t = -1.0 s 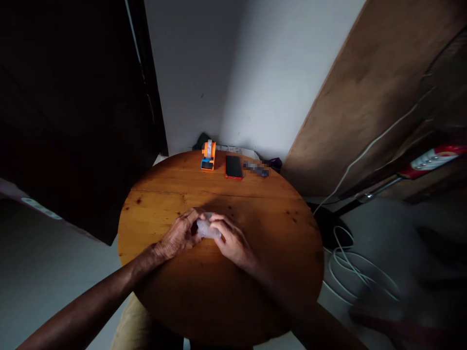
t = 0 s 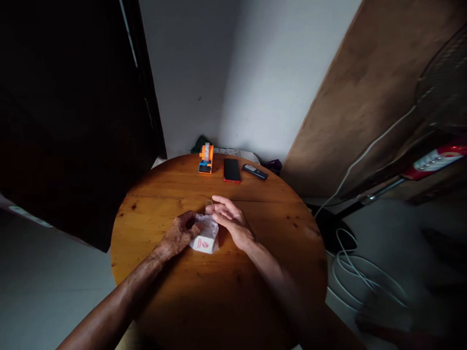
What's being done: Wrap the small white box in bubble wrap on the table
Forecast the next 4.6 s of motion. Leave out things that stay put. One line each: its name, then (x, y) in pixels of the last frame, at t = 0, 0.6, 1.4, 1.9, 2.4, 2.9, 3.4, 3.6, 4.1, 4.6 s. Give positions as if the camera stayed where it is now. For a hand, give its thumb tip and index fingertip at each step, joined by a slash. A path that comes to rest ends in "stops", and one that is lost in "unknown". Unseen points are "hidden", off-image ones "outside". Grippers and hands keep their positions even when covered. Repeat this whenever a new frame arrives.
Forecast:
pinkish bubble wrap sheet: (205, 234) (203, 232) (203, 229) (201, 227) stops
small white box with red logo: (204, 241) (202, 238) (203, 233) (201, 228) (197, 229) (197, 228) (199, 227) stops
left hand: (205, 225)/(203, 224) (205, 230)/(204, 218) (206, 231)/(202, 204) (203, 221)/(200, 205) (200, 219)/(198, 206) (198, 218)/(197, 205) (198, 218)/(198, 206) (198, 219)/(197, 205) (198, 218)/(197, 205) (188, 211)/(186, 201)
right hand: (212, 216)/(211, 199) (205, 238)/(208, 200) (205, 205)/(207, 195) (205, 210)/(201, 203) (204, 216)/(193, 213) (206, 218)/(191, 217) (210, 213)/(199, 212) (216, 207)/(206, 204) (215, 210)/(205, 207) (213, 215)/(207, 216)

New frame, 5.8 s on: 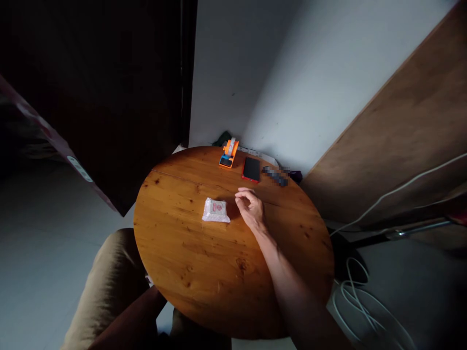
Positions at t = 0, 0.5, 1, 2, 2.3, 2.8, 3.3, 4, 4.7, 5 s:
pinkish bubble wrap sheet: (216, 211) (216, 211) (216, 212) (221, 217) (221, 216) (220, 217) (227, 216) (217, 225) (224, 209) (223, 208)
small white box with red logo: (216, 210) (216, 210) (216, 211) (220, 222) (220, 223) (220, 225) (221, 229) (215, 234) (217, 214) (217, 214)
right hand: (237, 199)/(235, 198) (221, 211)/(219, 209) (224, 202)/(221, 206) (231, 197)/(226, 196) (238, 192)/(233, 193) (223, 202)/(224, 208) (241, 191)/(241, 199) (220, 205)/(225, 207) (240, 195)/(241, 198) (237, 196)/(238, 197)

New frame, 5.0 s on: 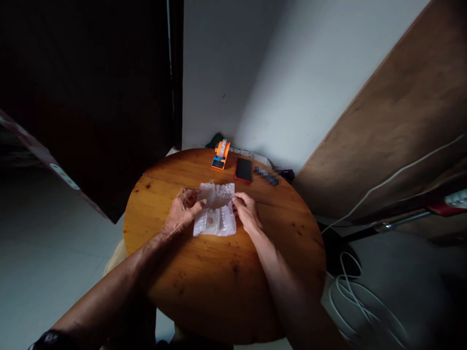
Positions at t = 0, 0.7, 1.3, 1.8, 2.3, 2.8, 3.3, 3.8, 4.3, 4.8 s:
pinkish bubble wrap sheet: (215, 209) (213, 202) (214, 204) (204, 213) (206, 216) (207, 225) (208, 222) (207, 223) (207, 223) (207, 219)
left hand: (206, 201)/(202, 194) (187, 195)/(188, 192) (197, 208)/(202, 198) (196, 298)/(209, 294) (213, 252)/(211, 249) (221, 288)/(235, 277) (246, 289)/(252, 281) (240, 278)/(245, 276) (238, 291)/(248, 288) (245, 261)/(255, 243)
right hand: (230, 196)/(231, 197) (237, 195)/(237, 192) (237, 200)/(235, 192) (238, 199)/(235, 192) (238, 199)/(234, 192) (232, 199)/(234, 191) (229, 204)/(233, 190) (238, 202)/(238, 190) stops

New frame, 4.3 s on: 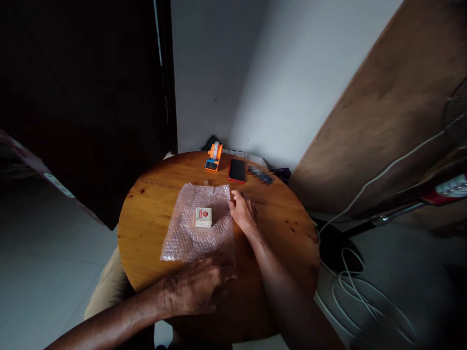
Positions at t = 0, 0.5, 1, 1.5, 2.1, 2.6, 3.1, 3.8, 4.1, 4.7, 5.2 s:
small white box with red logo: (204, 217) (204, 217) (204, 217) (209, 211) (263, 212) (263, 212) (263, 212) (244, 205) (209, 215) (202, 219) (203, 219)
left hand: (229, 289)/(240, 285) (236, 259)/(246, 241) (251, 269)/(243, 235) (253, 266)/(245, 235) (249, 251)/(241, 237) (249, 271)/(247, 240) (203, 231)/(206, 210) (204, 236)/(204, 205) (190, 217)/(195, 197) (185, 219)/(193, 203) (184, 220)/(194, 203)
right hand: (231, 202)/(230, 193) (231, 201)/(230, 193) (230, 200)/(227, 193) (213, 218)/(206, 204) (208, 224)/(210, 201) (224, 209)/(216, 208) (223, 218)/(216, 213) (242, 208)/(243, 197) (208, 223)/(203, 207) (209, 226)/(205, 211) (210, 227)/(205, 211)

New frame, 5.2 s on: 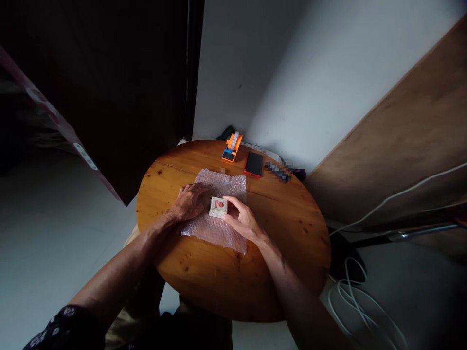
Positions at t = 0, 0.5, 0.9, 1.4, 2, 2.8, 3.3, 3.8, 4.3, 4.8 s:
pinkish bubble wrap sheet: (217, 210) (217, 210) (217, 210) (217, 210) (217, 210) (219, 200) (223, 195) stops
left hand: (198, 205)/(209, 190) (199, 205)/(208, 190) (199, 205)/(209, 191) (198, 205)/(208, 191) (199, 205)/(209, 191) (205, 198)/(211, 190) (213, 212)/(213, 205) (219, 205)/(209, 205) (221, 203)/(210, 202) (219, 202)/(219, 195)
right hand: (224, 215)/(221, 199) (224, 215)/(220, 199) (225, 216)/(220, 196) (225, 215)/(220, 199) (222, 244)/(222, 233) (228, 226)/(228, 233) (234, 205)/(230, 209) (232, 206)/(229, 201) (233, 203)/(231, 206) (234, 204)/(231, 199)

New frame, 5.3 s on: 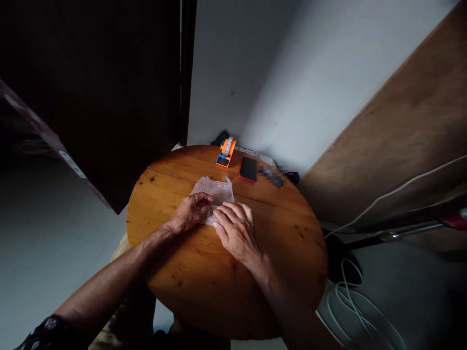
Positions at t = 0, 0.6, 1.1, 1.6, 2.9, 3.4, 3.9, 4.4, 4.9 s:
pinkish bubble wrap sheet: (213, 199) (213, 199) (210, 199) (213, 200) (220, 199) (220, 198) (221, 205) stops
left hand: (212, 208)/(213, 203) (196, 204)/(198, 197) (189, 208)/(184, 202) (195, 206)/(191, 211) (210, 212)/(214, 213) (211, 215)/(220, 213) (213, 220)/(224, 219) (216, 220)/(221, 221) (217, 222)/(218, 224)
right hand: (217, 220)/(211, 214) (207, 224)/(207, 208) (206, 224)/(204, 208) (206, 223)/(204, 210) (224, 224)/(214, 221) (228, 224)/(216, 221) (237, 212)/(232, 209) (233, 214)/(232, 202) (236, 213)/(232, 204)

